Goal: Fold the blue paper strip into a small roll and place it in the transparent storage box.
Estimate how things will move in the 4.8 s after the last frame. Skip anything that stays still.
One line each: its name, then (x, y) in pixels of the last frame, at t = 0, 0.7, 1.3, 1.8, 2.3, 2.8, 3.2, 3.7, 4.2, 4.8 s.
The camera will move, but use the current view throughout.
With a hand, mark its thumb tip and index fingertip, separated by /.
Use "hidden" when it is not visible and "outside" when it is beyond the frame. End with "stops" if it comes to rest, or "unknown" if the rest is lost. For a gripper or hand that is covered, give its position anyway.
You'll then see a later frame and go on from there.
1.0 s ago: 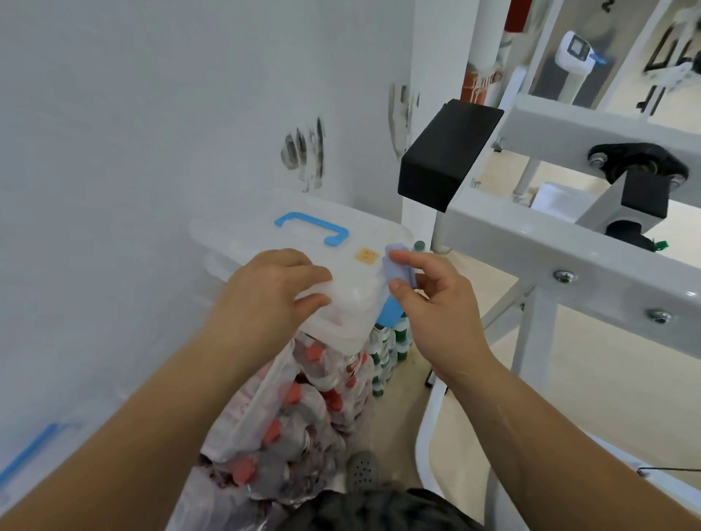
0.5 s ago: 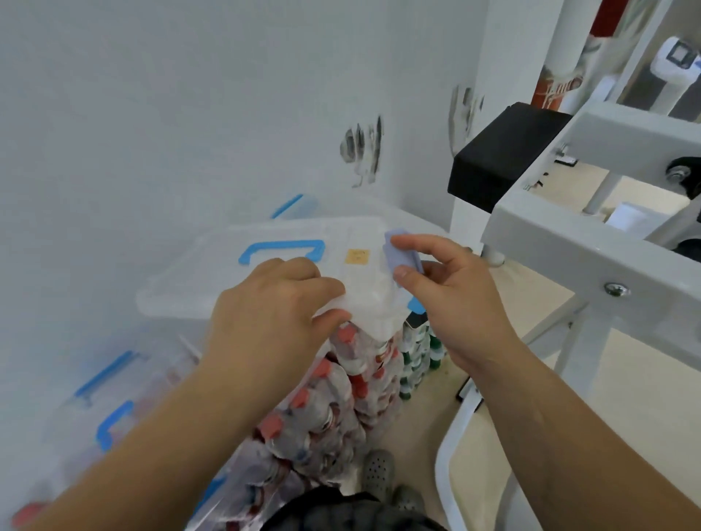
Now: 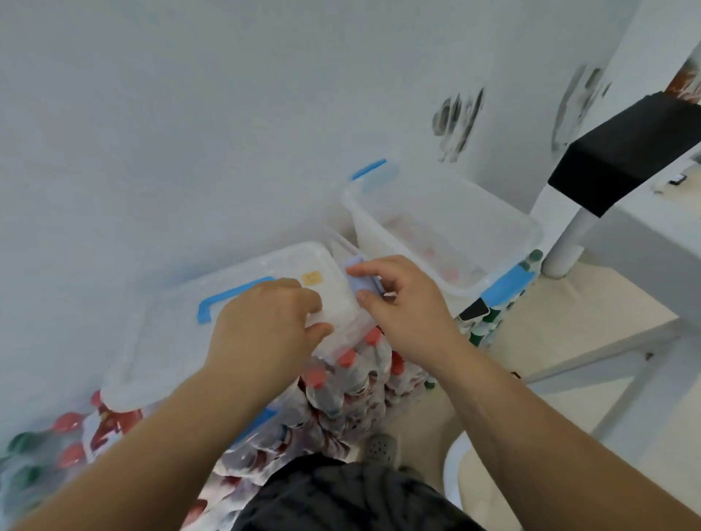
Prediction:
translucent box lid with blue handle: (232, 320) (231, 298) (231, 298) (231, 298) (231, 298) (231, 298) (231, 298) (235, 303) (270, 262) (422, 218)
blue paper roll: (360, 278) (354, 228) (385, 213) (378, 235) (373, 234) hidden hidden hidden hidden hidden
left hand: (334, 315)/(317, 306) (341, 264)/(331, 251) (378, 233)/(369, 215) (392, 248)/(359, 182) (389, 254)/(355, 180) (371, 243)/(339, 178) (255, 273)/(210, 231) (227, 333)/(181, 295) (254, 310)/(226, 259) (388, 254)/(398, 193)
right hand: (360, 289)/(347, 270) (353, 234)/(351, 215) (375, 205)/(392, 201) (373, 236)/(386, 234) (367, 245)/(375, 249) (394, 205)/(388, 212) (278, 255)/(284, 233) (258, 304)/(269, 254) (299, 263)/(314, 211) (439, 256)/(504, 207)

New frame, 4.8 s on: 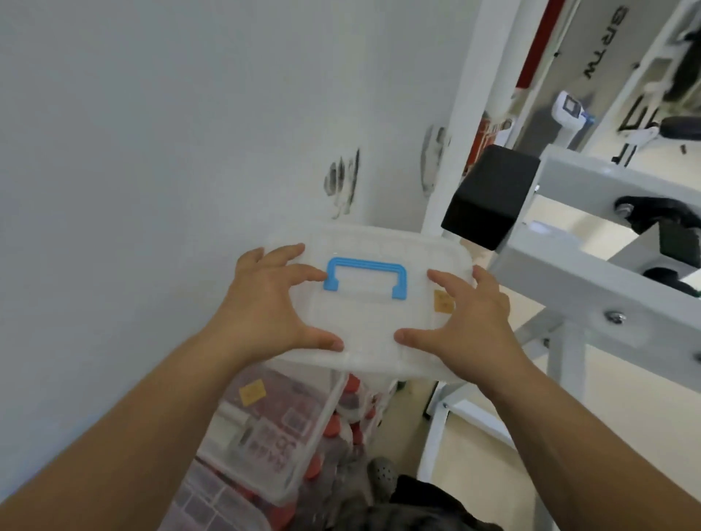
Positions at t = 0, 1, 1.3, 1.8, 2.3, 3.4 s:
translucent box lid with blue handle: (363, 297) (357, 288) (357, 292) (350, 288) (352, 284) (358, 285)
left hand: (346, 351)/(328, 274) (343, 299)/(347, 247) (344, 303)/(348, 249) (423, 355)/(434, 287) (416, 319)/(412, 255) (307, 272)/(288, 232)
right hand: (392, 332)/(430, 266) (382, 335)/(426, 293) (387, 341)/(428, 298) (419, 329)/(457, 289) (408, 304)/(433, 266) (318, 287)/(324, 253)

